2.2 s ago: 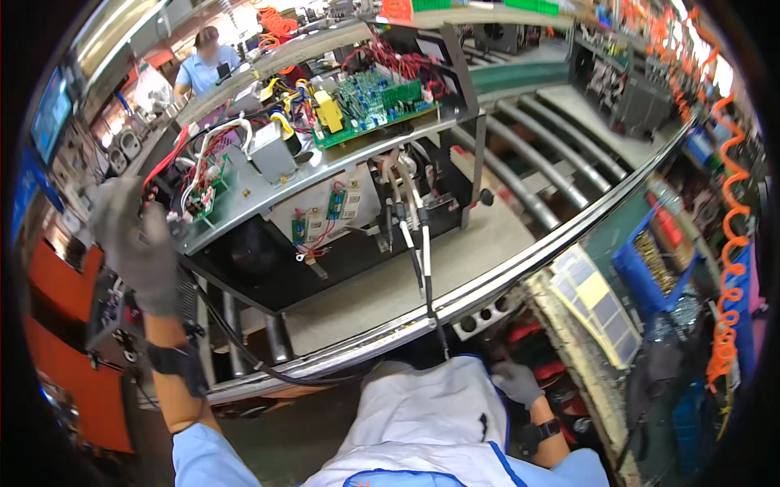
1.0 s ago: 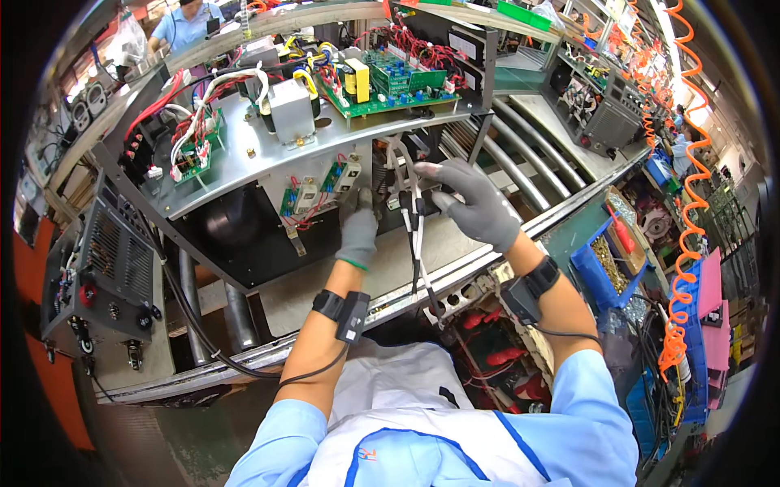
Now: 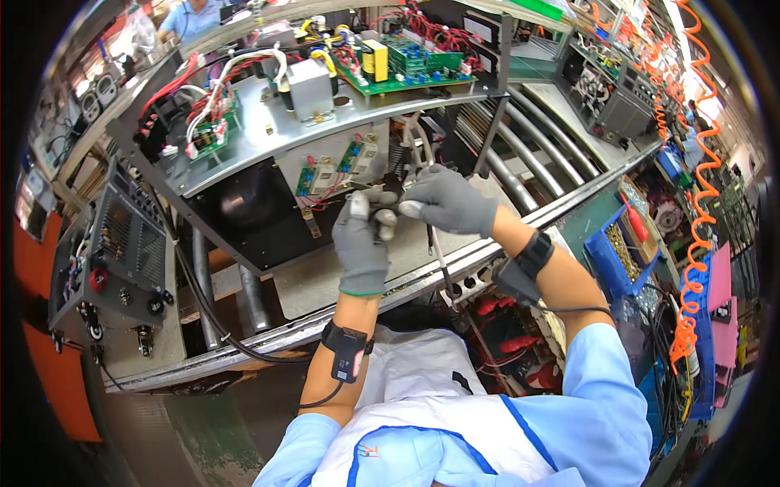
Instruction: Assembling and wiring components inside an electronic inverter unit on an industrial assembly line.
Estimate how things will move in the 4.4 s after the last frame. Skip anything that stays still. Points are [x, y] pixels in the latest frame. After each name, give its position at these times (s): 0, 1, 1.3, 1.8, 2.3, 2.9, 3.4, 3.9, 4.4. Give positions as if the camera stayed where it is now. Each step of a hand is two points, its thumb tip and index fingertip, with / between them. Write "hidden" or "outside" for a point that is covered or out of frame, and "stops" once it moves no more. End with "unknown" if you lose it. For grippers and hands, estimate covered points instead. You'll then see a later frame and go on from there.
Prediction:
medium white cable with black sleeves: hidden [407, 216] [391, 180] [428, 212] [433, 207] [441, 203] [437, 206] [450, 216] [466, 227]
short white cable with black sleeves: hidden hidden [374, 159] [389, 167] [410, 194] [404, 200] stops
left hand: [356, 195]/[378, 196] [389, 246]/[382, 231] [338, 186]/[345, 168] [339, 225]/[358, 224] [378, 244]/[376, 211] [347, 197]/[365, 198] [350, 215]/[368, 216] [356, 224]/[367, 231] [333, 185]/[317, 172]
right hand: [407, 211]/[412, 205] [435, 229]/[418, 211] [407, 239]/[391, 205] [430, 263]/[412, 249] [423, 233]/[435, 230] [419, 236]/[437, 235] [423, 240]/[437, 236] [394, 246]/[402, 243] [580, 326]/[586, 317]

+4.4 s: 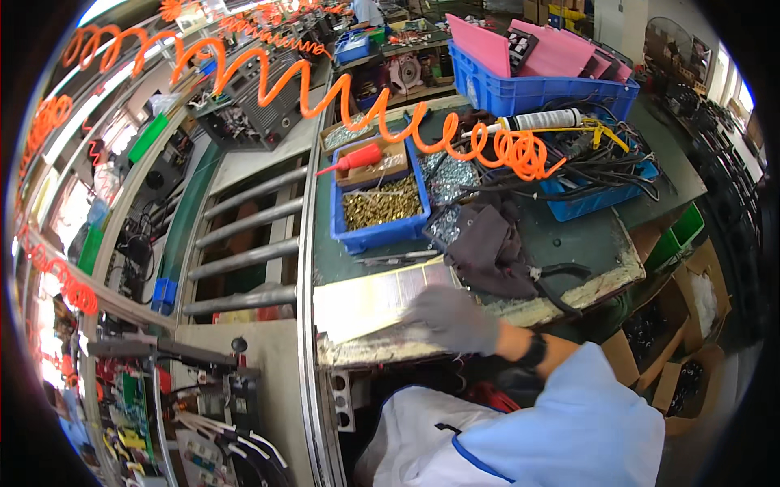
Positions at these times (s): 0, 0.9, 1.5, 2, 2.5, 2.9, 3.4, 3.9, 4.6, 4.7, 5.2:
handful of small screws: hidden hidden hidden hidden hidden [314, 183] [336, 288] [371, 453] hidden hidden hidden
left hand: [219, 483]/[210, 483] [378, 186]/[379, 181] [382, 181]/[377, 186] [378, 187]/[379, 184] [380, 177]/[370, 183] [301, 174]/[302, 181] [319, 265]/[327, 267] [352, 444]/[365, 436] [364, 459]/[365, 447] [359, 457]/[363, 446] [374, 450]/[382, 440]
right hand: [413, 333]/[406, 322] [524, 286]/[531, 264] [525, 282]/[529, 259] [524, 284]/[528, 261] [526, 284]/[531, 261] [527, 279]/[531, 257] [471, 239]/[469, 222] [404, 329]/[402, 316] [585, 124]/[588, 124] [568, 133]/[575, 132] [577, 141]/[580, 134]

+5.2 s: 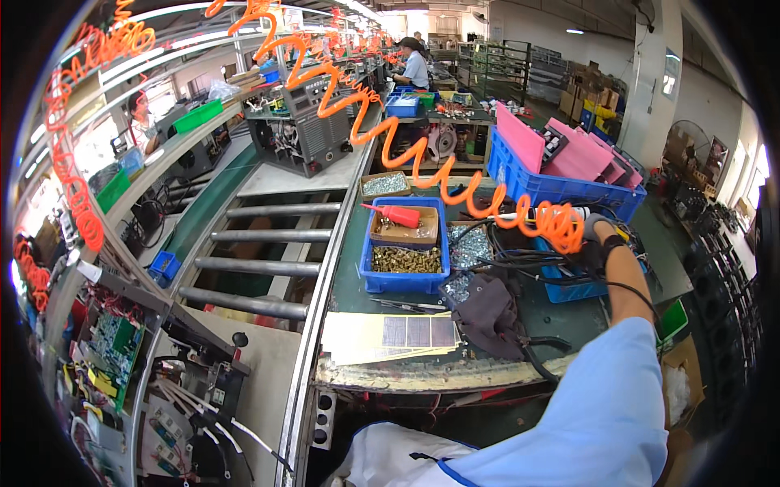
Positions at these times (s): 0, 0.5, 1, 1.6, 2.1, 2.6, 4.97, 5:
pneumatic screwdriver: hidden [559, 292] [301, 467] outside outside outside outside outside
orange coiled air hose: [420, 164] hidden [237, 335] [309, 288] [335, 276] [363, 290] [385, 291] [386, 290]
left hand: [344, 474]/[351, 467] [348, 467]/[365, 465] outside outside outside outside/[243, 480] [284, 467]/[275, 470] [283, 462]/[271, 465]
right hand: [579, 235]/[583, 229] [619, 326]/[582, 313] [374, 462]/[340, 471] outside outside outside/[316, 485] outside/[266, 485] outside/[265, 484]

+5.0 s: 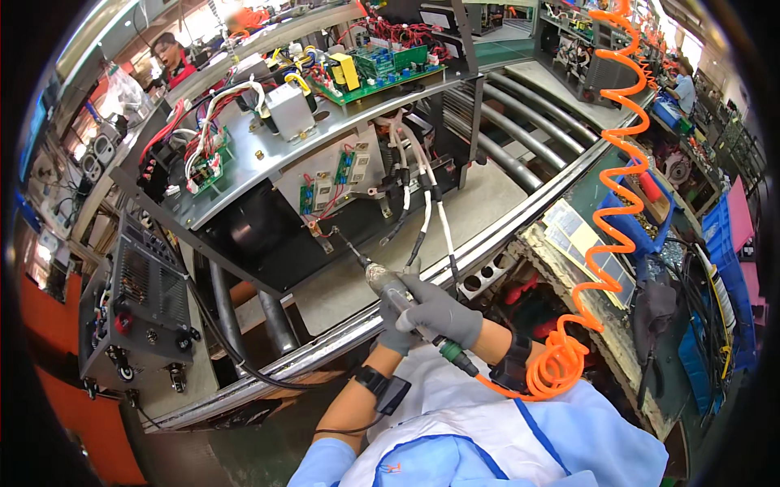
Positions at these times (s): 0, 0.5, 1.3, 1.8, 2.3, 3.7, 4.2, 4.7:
pneumatic screwdriver: [400, 296] [394, 298] [397, 298] [398, 295] [384, 284] [378, 282] [386, 292] [423, 315]
orange coiled air hose: [619, 219] [604, 219] [616, 201] [609, 192] [587, 170] [595, 177] [597, 188] [651, 199]
short white cable with black sleeves: [406, 197] [406, 197] [385, 213] [384, 212] [374, 215] stops
left hand: [431, 276]/[414, 271] [417, 271]/[413, 273] [356, 218]/[366, 220] [358, 221]/[356, 223] [357, 210]/[351, 217] [334, 210]/[349, 206] [335, 241]/[343, 242] [340, 233]/[351, 231]
right hand: [402, 322]/[387, 282] [395, 325]/[388, 279] [402, 326]/[388, 278] [406, 317]/[385, 280] [387, 322]/[389, 265] [377, 308]/[372, 265] [386, 319]/[377, 273] [429, 345]/[414, 289]

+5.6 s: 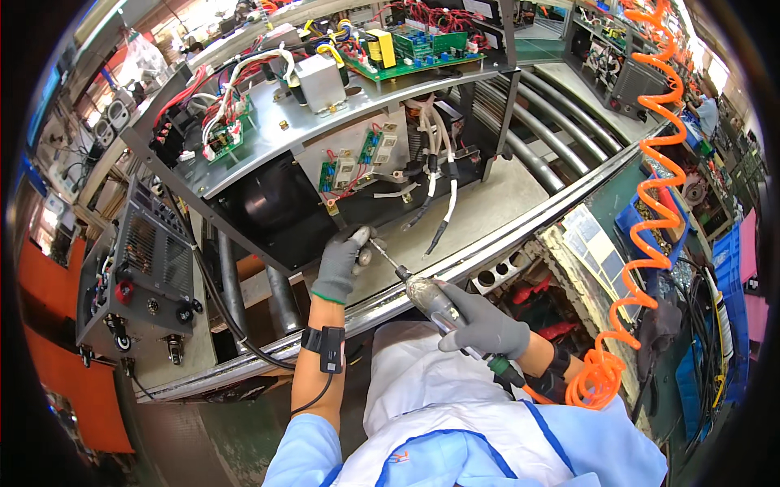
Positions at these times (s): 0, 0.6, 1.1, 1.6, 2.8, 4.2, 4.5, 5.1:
pneumatic screwdriver: [440, 312] [431, 318] [441, 319] [432, 315] [414, 287] [405, 279] stops
orange coiled air hose: [656, 231] [640, 242] [657, 250] [651, 247] [624, 238] [638, 220] [637, 205] [641, 204]
medium white cable with black sleeves: [431, 186] [431, 186] [431, 186] [431, 186] [431, 186] [403, 178] stops
left hand: [362, 228]/[372, 231] [350, 238]/[365, 236] [352, 228]/[365, 229] [360, 228]/[368, 231] [347, 196]/[351, 204] [371, 183]/[379, 183] stops
right hand: [443, 346]/[438, 277] [435, 351]/[421, 289] [444, 357]/[437, 293] [439, 356]/[437, 289] [409, 321]/[413, 262] [401, 322]/[407, 259] [402, 322]/[410, 257] [406, 316]/[416, 257]

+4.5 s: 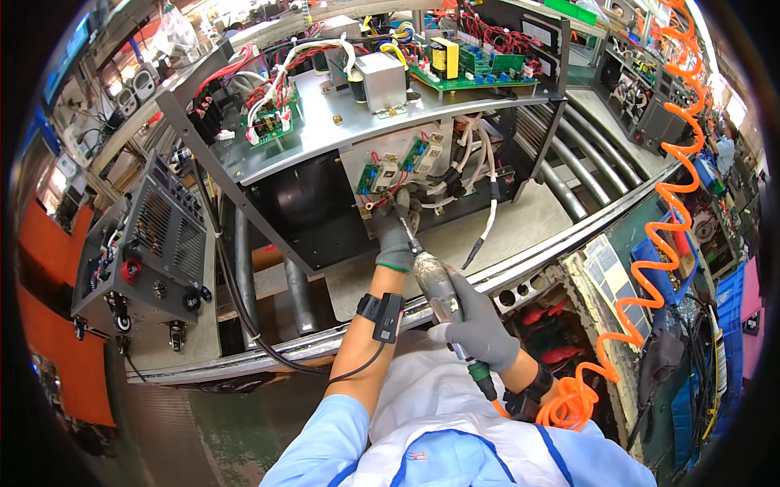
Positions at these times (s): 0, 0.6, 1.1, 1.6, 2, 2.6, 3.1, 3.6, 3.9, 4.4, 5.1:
pneumatic screwdriver: [439, 292] [442, 289] [446, 285] [435, 273] [444, 269] [446, 268] [462, 263] [468, 258] [452, 260] [449, 262] [484, 304]
orange coiled air hose: [664, 243] [669, 243] [669, 224] [666, 221] [666, 224] [665, 221] [685, 208] [694, 195] [674, 204] [675, 213] [693, 255]
left hand: [407, 187]/[410, 190] [410, 191]/[414, 191] [411, 191]/[411, 193] [405, 184]/[406, 181] [407, 186]/[413, 189] [404, 183]/[416, 187] [400, 182]/[420, 191] [392, 181]/[415, 188] [391, 191]/[406, 187] [390, 194]/[408, 192] [405, 216]/[414, 222]
right hand: [434, 334]/[444, 269] [439, 328]/[449, 269] [454, 302]/[436, 278] [430, 310]/[434, 254] [438, 307]/[453, 246] [445, 306]/[459, 245] [466, 297]/[456, 249] [477, 289]/[458, 255] [451, 296]/[451, 243] [450, 293]/[439, 247] [488, 341]/[476, 279]

